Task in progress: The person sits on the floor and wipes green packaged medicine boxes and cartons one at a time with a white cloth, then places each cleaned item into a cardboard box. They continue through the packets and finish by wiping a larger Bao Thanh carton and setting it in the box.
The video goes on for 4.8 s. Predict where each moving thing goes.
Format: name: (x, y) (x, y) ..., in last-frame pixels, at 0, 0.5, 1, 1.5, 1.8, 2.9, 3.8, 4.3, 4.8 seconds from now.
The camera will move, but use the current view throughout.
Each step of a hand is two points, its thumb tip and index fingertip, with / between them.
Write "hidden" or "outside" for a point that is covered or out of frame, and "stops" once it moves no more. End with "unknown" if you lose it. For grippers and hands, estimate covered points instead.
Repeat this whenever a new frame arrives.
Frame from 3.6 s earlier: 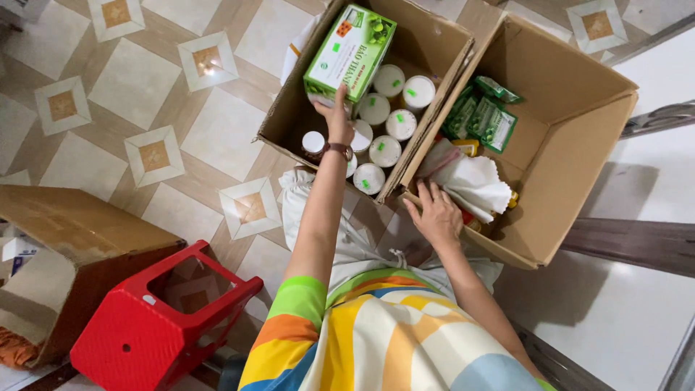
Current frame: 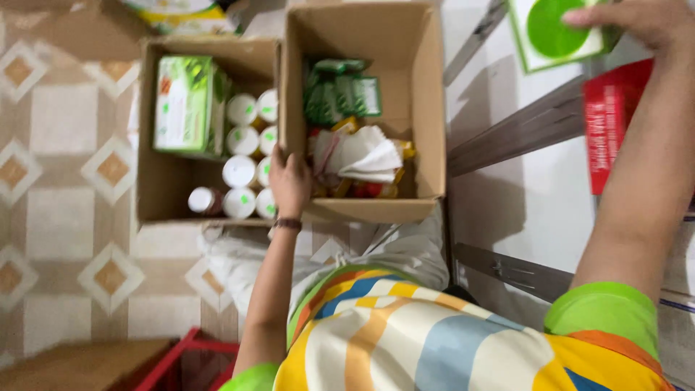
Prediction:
green and white Bao Thanh carton: hidden (298, 142) (297, 148) (295, 150) (292, 154) (301, 166) (309, 165) (323, 165) (314, 182)
white cloth: (364, 154) (364, 154) (364, 154) (374, 137) (375, 141) (285, 179) (361, 135) (257, 220) (342, 146)
left hand: (303, 163)/(298, 156) (291, 190)/(260, 169) (247, 188)/(253, 169) (251, 199)/(239, 181) (245, 205)/(244, 191) (254, 204)/(233, 182) (273, 204)/(239, 176) (307, 241)/(256, 208) (307, 235)/(245, 205)

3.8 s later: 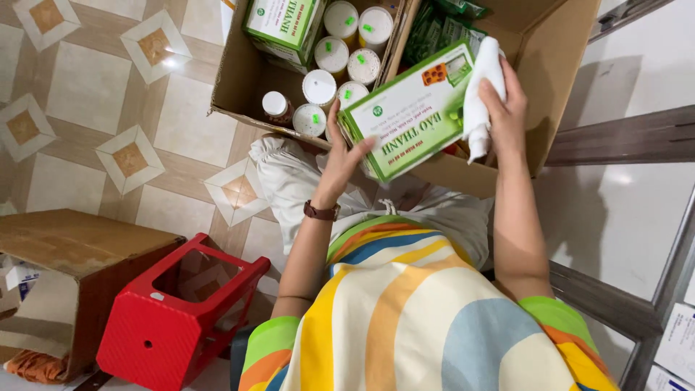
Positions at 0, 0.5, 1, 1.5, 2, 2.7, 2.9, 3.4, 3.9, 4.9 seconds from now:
green and white Bao Thanh carton: (413, 112) (429, 116) (415, 130) (382, 146) (368, 129) (388, 93) (394, 79) (415, 67) (375, 75) (388, 117)
white cloth: (481, 96) (371, 148) (467, 100) (473, 121) (454, 136) (357, 164) (375, 161) (414, 132) (444, 163) (412, 45)
left hand: (370, 139)/(335, 100) (378, 190)/(347, 139) (386, 183)/(339, 132) (305, 153)/(313, 119) (303, 139)/(323, 131) (324, 142)/(361, 141) (331, 138)/(366, 136) (367, 122)/(403, 123) (341, 142)/(385, 135) (332, 141)/(379, 138)
right hand: (482, 83)/(498, 57) (372, 177)/(367, 137) (454, 103)/(467, 70) (488, 133)/(484, 72) (447, 171)/(456, 122) (361, 196)/(349, 166) (374, 187)/(372, 167) (398, 159)/(397, 145) (451, 184)/(456, 158) (411, 86)/(408, 45)

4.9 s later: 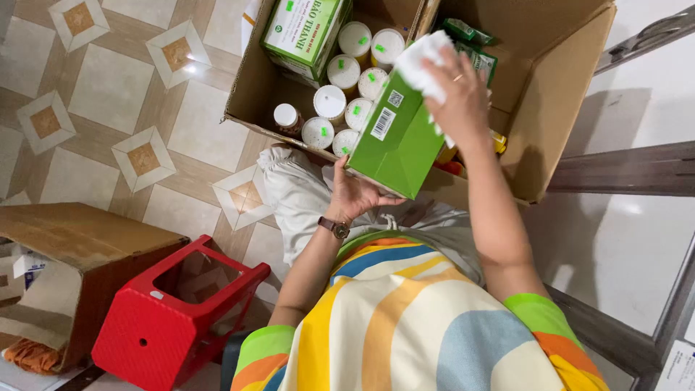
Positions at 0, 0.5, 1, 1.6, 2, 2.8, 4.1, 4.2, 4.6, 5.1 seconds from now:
green and white Bao Thanh carton: (400, 133) (423, 102) (423, 123) (409, 122) (409, 118) (408, 111) (385, 123) stops
white cloth: (427, 65) (498, 114) (495, 129) (487, 127) (484, 129) (482, 127) (468, 132) stops
left hand: (344, 153)/(390, 152) (375, 185)/(363, 129) (386, 186)/(394, 148) (386, 188)/(394, 133) (382, 182)/(400, 129) (390, 157)/(418, 119) (336, 36)/(323, 39) (334, 40)/(325, 48) (352, 65)/(332, 74) (331, 62)/(305, 54)
right hand: (424, 104)/(423, 65) (504, 114)/(504, 102) (497, 128)/(512, 104) (465, 146)/(502, 99) (471, 151)/(495, 101) (465, 148)/(492, 100) (464, 153)/(473, 102) (463, 153)/(473, 103) stops

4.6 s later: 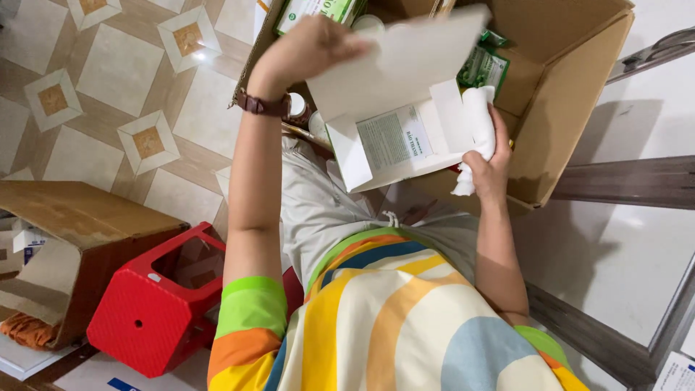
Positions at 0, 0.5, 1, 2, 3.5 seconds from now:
green and white Bao Thanh carton: (393, 122) (392, 121) (383, 121) (416, 70) (334, 78)
white cloth: (478, 133) (477, 135) (473, 133) (510, 115) (476, 138)
left hand: (366, 56)/(345, 64) (345, 55)/(319, 46) (346, 129)/(311, 106) (328, 70)/(325, 32) (301, 97)/(282, 85)
right hand: (469, 155)/(487, 104) (470, 154)/(485, 108) (459, 154)/(485, 108) (541, 76)/(525, 70) (501, 130)/(481, 121)

